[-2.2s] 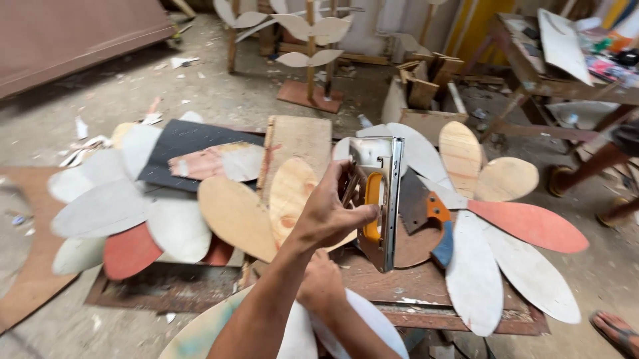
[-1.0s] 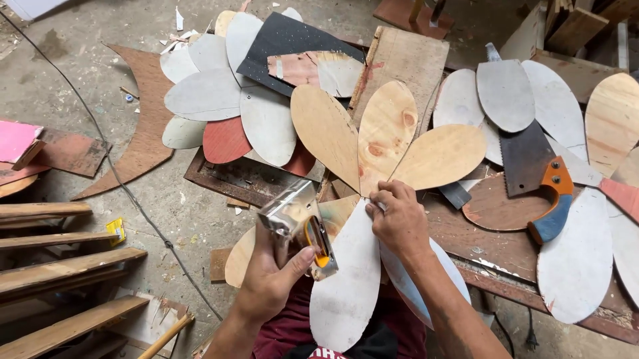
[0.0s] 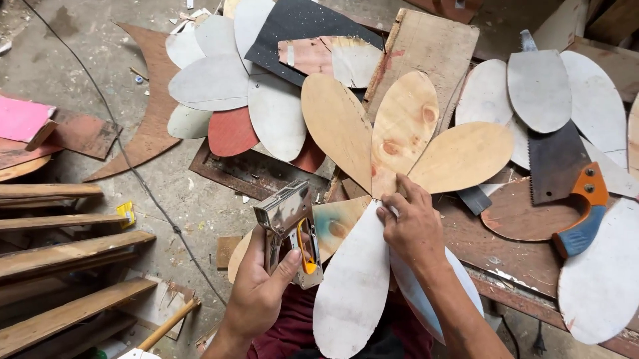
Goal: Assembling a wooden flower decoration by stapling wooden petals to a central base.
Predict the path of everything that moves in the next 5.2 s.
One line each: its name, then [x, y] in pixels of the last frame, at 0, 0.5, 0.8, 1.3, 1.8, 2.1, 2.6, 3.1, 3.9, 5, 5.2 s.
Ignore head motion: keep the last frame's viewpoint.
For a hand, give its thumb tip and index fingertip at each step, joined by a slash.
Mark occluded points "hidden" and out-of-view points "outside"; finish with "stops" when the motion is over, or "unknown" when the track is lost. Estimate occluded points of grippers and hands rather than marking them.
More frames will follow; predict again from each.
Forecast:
metal staple gun with orange grip: [292, 231] [320, 223] [364, 203] [375, 207] [380, 206] [381, 206] [380, 204] [389, 206] [386, 204] [377, 202] [377, 202]
white wooden petal: [353, 282] [354, 282] [355, 292] [364, 297] [372, 287] stops
left hand: [296, 253]/[295, 224] [324, 231]/[324, 194] [374, 208]/[366, 173] [384, 221]/[375, 198] [377, 230]/[365, 205] [376, 231]/[360, 200] [375, 231]/[361, 203] [390, 233]/[370, 204] [389, 230]/[368, 205] [384, 228]/[365, 203] [382, 229]/[364, 204]
right hand: [381, 212]/[383, 204] [381, 212]/[383, 206] [377, 210]/[383, 202] [377, 211]/[387, 202] [387, 196]/[390, 196] [404, 162]/[427, 140] [393, 182]/[434, 154] [394, 184]/[428, 158] [393, 183]/[426, 155] [400, 181]/[426, 157] [401, 181]/[427, 157]

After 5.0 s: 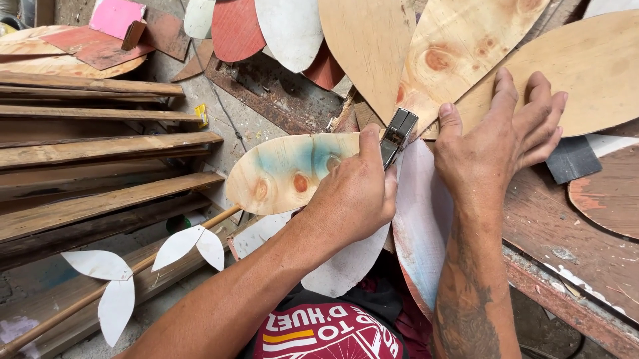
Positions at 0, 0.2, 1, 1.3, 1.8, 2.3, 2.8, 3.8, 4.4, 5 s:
metal staple gun with orange grip: [394, 140] [395, 140] [347, 156] [360, 156] [382, 150] [389, 145] [391, 143] [392, 141] [321, 187] [380, 152]
left hand: [395, 177]/[378, 138] [391, 177]/[377, 139] [356, 166]/[350, 142] [364, 180]/[356, 104] [377, 182]/[378, 157] [379, 185]/[374, 156] [385, 181]/[373, 156] [396, 177]/[378, 137] [319, 196]/[326, 164] [367, 183]/[392, 146]
right hand: [444, 112]/[501, 76] [444, 112]/[502, 76] [444, 113]/[457, 84] [442, 114]/[456, 84] [405, 158]/[461, 79] [406, 157]/[460, 80] [423, 157]/[462, 83] [435, 146]/[470, 81] [399, 152]/[460, 81] [399, 167]/[465, 84]

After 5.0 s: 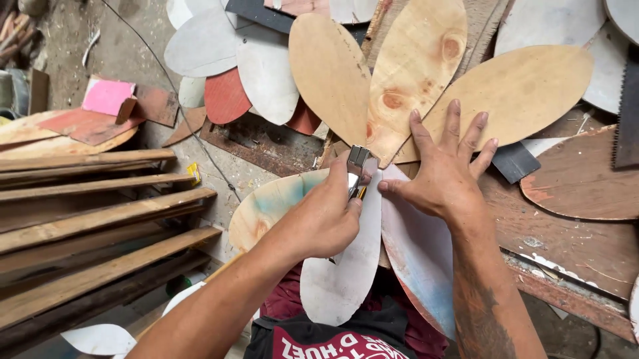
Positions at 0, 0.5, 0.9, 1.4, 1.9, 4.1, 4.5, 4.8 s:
metal staple gun with orange grip: [357, 177] [369, 176] [365, 174] [364, 175] [363, 175] [324, 215] [341, 198] [356, 175]
left hand: [352, 203]/[366, 171] [369, 201]/[362, 157] [369, 199]/[352, 198] [368, 200]/[353, 186] [367, 204]/[352, 176] [331, 231]/[333, 188] [343, 214]/[345, 190] [359, 198]/[358, 180]
right hand: [377, 188]/[416, 114] [378, 186]/[416, 112] [379, 187]/[415, 113] [381, 189]/[414, 112] [387, 191]/[417, 116] [380, 183]/[423, 99] [370, 195]/[412, 113] [370, 195]/[412, 114]

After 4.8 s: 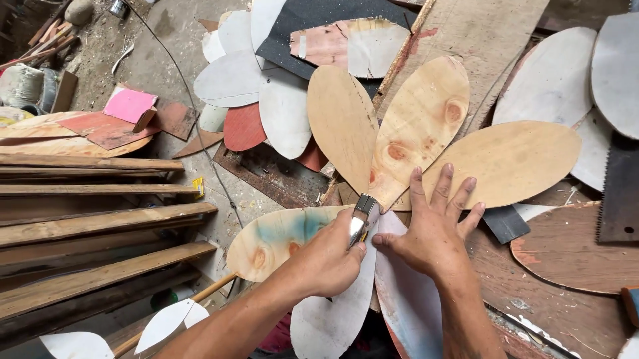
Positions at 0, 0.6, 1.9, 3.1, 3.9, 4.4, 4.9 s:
metal staple gun with orange grip: [360, 221] [364, 223] [366, 219] [255, 228] [216, 235] [229, 140] [480, 28]
white wooden petal: [334, 299] [334, 299] [334, 299] [330, 282] [324, 285] [333, 284] [361, 265]
left hand: [362, 245]/[361, 226] [366, 247]/[362, 223] [362, 251]/[354, 213] [262, 245]/[258, 219] [212, 248]/[214, 227] [220, 161]/[211, 120] [456, 53]/[489, 1]
right hand: [371, 239]/[418, 168] [373, 241]/[419, 169] [358, 216]/[377, 234] [374, 222]/[391, 201] [338, 258]/[382, 231] [356, 247]/[389, 233] [395, 240]/[400, 246]

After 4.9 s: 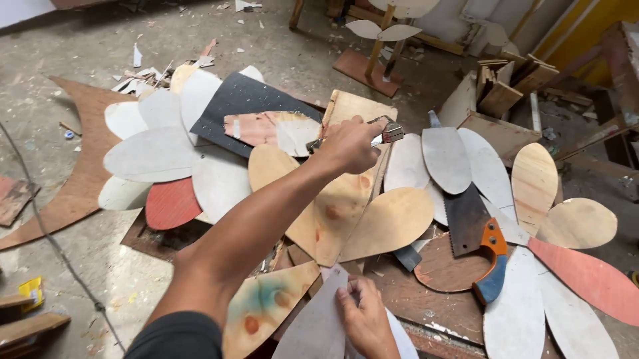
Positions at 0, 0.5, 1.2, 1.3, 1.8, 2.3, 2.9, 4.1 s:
metal staple gun with orange grip: [377, 135] [370, 120] [366, 122] [366, 122] [366, 122] [366, 122] [366, 122] hidden
white wooden petal: [318, 324] [328, 309] [305, 346] outside [164, 351] outside outside [299, 358]
left hand: [372, 149]/[382, 121] [382, 131]/[396, 115] [277, 351]/[271, 309] outside/[267, 337] outside outside/[248, 348] outside/[274, 334] outside/[272, 341]
right hand: [342, 292]/[346, 296] [344, 292]/[349, 303] [350, 285]/[347, 291] [342, 296]/[338, 300] [336, 340]/[377, 291] [341, 330]/[373, 290] [325, 290]/[325, 274] [325, 279]/[332, 266]

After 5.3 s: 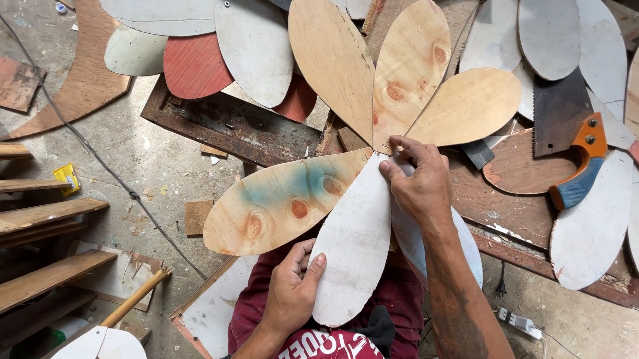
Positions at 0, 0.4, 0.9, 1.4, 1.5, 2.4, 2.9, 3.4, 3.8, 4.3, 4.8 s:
left hand: [324, 257]/[328, 246] [321, 255]/[326, 243] [323, 254]/[327, 237] [312, 240]/[330, 236] [311, 239]/[330, 234] [325, 253]/[332, 234] [327, 252]/[334, 235] [326, 253]/[334, 237] [326, 252]/[336, 241] stops
right hand: [385, 165]/[391, 139] [385, 164]/[390, 139] [385, 165]/[391, 140] [385, 164]/[391, 141] [385, 164]/[391, 141] [385, 164]/[392, 140] [384, 165]/[391, 141] [384, 165]/[392, 141] [385, 165]/[395, 139] [384, 165]/[402, 143] [385, 165]/[407, 135]

